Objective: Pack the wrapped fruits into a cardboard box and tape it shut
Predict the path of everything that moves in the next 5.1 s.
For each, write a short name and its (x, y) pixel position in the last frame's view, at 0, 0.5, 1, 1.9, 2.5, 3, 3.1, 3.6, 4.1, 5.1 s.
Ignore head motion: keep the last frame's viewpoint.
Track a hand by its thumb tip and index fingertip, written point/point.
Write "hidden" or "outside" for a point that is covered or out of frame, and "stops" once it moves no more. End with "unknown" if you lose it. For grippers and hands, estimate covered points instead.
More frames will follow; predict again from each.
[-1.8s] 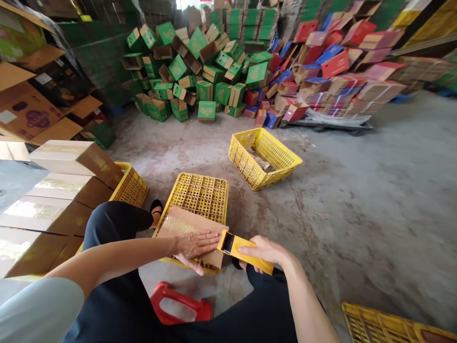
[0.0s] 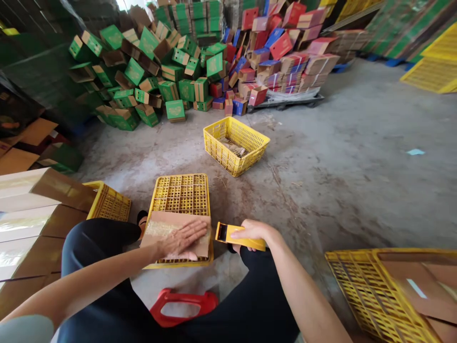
small brown cardboard box: (176, 235) (180, 233) (185, 236) (141, 247) (143, 241) (139, 240) (140, 240) (144, 236) (145, 239) (157, 234)
yellow tape dispenser: (240, 236) (232, 230) (223, 227) (171, 231) (191, 231) (185, 226) (186, 227) (211, 229) (208, 232) (224, 235)
left hand: (196, 260)/(207, 230) (155, 212)/(157, 220) (153, 221)/(163, 221) (131, 264)/(150, 230) (129, 255)/(148, 228) (129, 271)/(158, 234) (133, 273)/(162, 234) (127, 274)/(162, 231) (135, 273)/(163, 232) (146, 263)/(171, 235)
right hand: (229, 238)/(243, 242) (218, 233)/(235, 238) (205, 229)/(228, 236) (153, 230)/(182, 233) (177, 229)/(202, 232) (171, 225)/(195, 230) (171, 227)/(198, 232) (198, 226)/(218, 231) (198, 232)/(215, 235) (220, 234)/(224, 239)

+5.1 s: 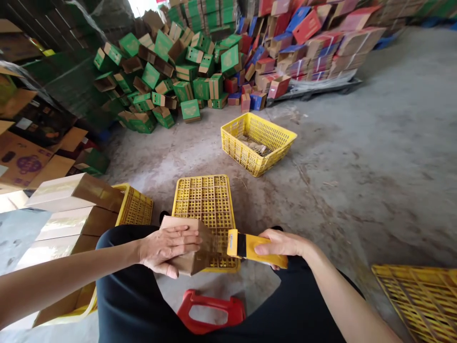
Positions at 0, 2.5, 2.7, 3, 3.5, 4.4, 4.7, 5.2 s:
small brown cardboard box: (185, 245) (194, 240) (193, 239) (192, 240) (192, 241) (193, 241) (195, 241) (197, 241)
yellow tape dispenser: (256, 249) (206, 230) (211, 232) (220, 235) (221, 235) (234, 239) (237, 239) (245, 242)
left hand: (177, 277)/(200, 246) (187, 248)/(187, 219) (185, 250)/(187, 220) (185, 251)/(188, 222) (196, 257)/(200, 225) (199, 264)/(206, 228) (204, 271)/(214, 233) (205, 269)/(215, 235)
right hand: (254, 248)/(256, 252) (196, 224)/(206, 232) unknown

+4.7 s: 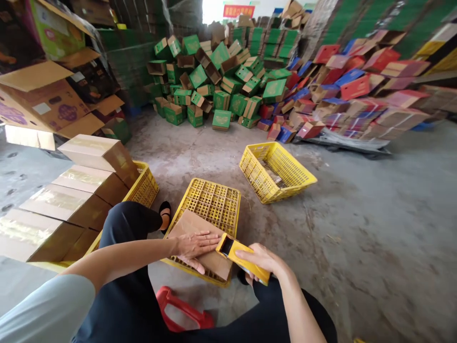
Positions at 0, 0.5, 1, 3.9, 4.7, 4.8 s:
small brown cardboard box: (201, 244) (203, 245) (202, 245) (212, 262) (187, 254) (188, 252)
yellow tape dispenser: (243, 258) (251, 264) (258, 271) (258, 272) (225, 251) (227, 251)
left hand: (202, 275)/(221, 243) (202, 274)/(221, 245) (211, 284)/(231, 254) (190, 233)/(194, 240) (177, 262)/(196, 238) (178, 262)/(197, 238)

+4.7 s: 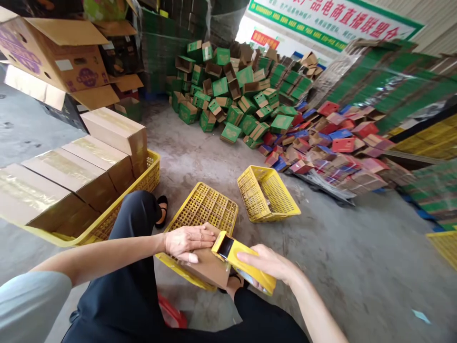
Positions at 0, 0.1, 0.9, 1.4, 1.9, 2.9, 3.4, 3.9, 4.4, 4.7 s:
small brown cardboard box: (206, 257) (206, 256) (210, 257) (215, 258) (215, 260) (221, 261) (224, 263) (225, 264) (196, 255) (189, 255)
yellow tape dispenser: (243, 263) (245, 263) (258, 270) (266, 278) (262, 275) (263, 288) (261, 289) (254, 287) (247, 281) (242, 283)
left hand: (197, 264)/(215, 245) (197, 263)/(214, 245) (205, 288)/(229, 261) (204, 282)/(227, 259) (212, 295)/(238, 263) (221, 297)/(246, 274) (224, 290)/(238, 276) (223, 283)/(238, 266) (201, 225)/(198, 242) (191, 222)/(193, 242)
right hand: (236, 252)/(245, 265) (237, 254)/(246, 266) (251, 263)/(260, 274) (260, 271)/(266, 281) (258, 273)/(263, 282) (268, 288)/(260, 294) (270, 294)/(256, 295) (255, 288)/(250, 291) (239, 278)/(246, 289) (234, 279)/(241, 291)

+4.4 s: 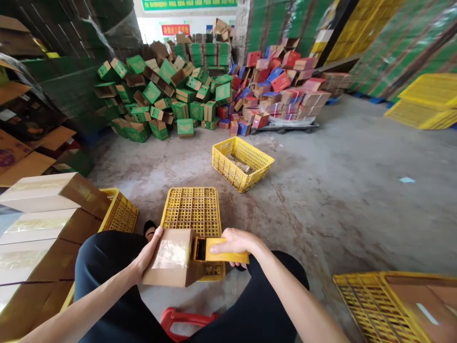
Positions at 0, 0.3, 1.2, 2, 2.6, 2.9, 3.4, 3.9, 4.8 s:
small brown cardboard box: (172, 257) (165, 262) (182, 246) (181, 248) (180, 248) (180, 249) (180, 249) (181, 249) (185, 249)
yellow tape dispenser: (221, 251) (213, 256) (187, 235) (195, 240) (197, 242) (204, 245) (205, 246) (212, 249) hidden
left hand: (162, 228)/(174, 244) (151, 231)/(168, 247) (164, 241)/(171, 222) (165, 257)/(172, 227) (177, 264)/(183, 232) (178, 267)/(184, 233) (185, 272)/(190, 236) (188, 276)/(194, 238) (194, 279)/(200, 242)
right hand: (212, 253)/(225, 258) (204, 257)/(216, 263) (177, 228)/(185, 237) (187, 233)/(195, 242) (190, 236)/(200, 247) (196, 239)/(206, 250) (198, 240)/(208, 251) (204, 242)/(215, 253) unknown

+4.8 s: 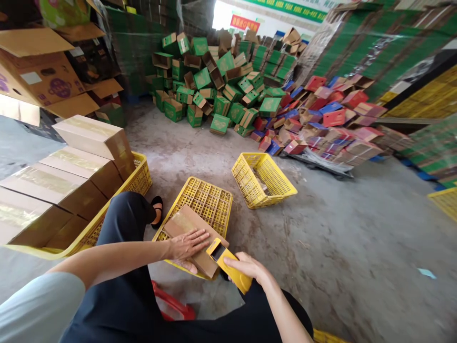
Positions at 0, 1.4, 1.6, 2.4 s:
yellow tape dispenser: hidden (240, 276) (249, 284) (247, 286)
left hand: (196, 273)/(211, 241) (203, 285)/(220, 255) (202, 284)/(220, 256) (209, 287)/(227, 264)

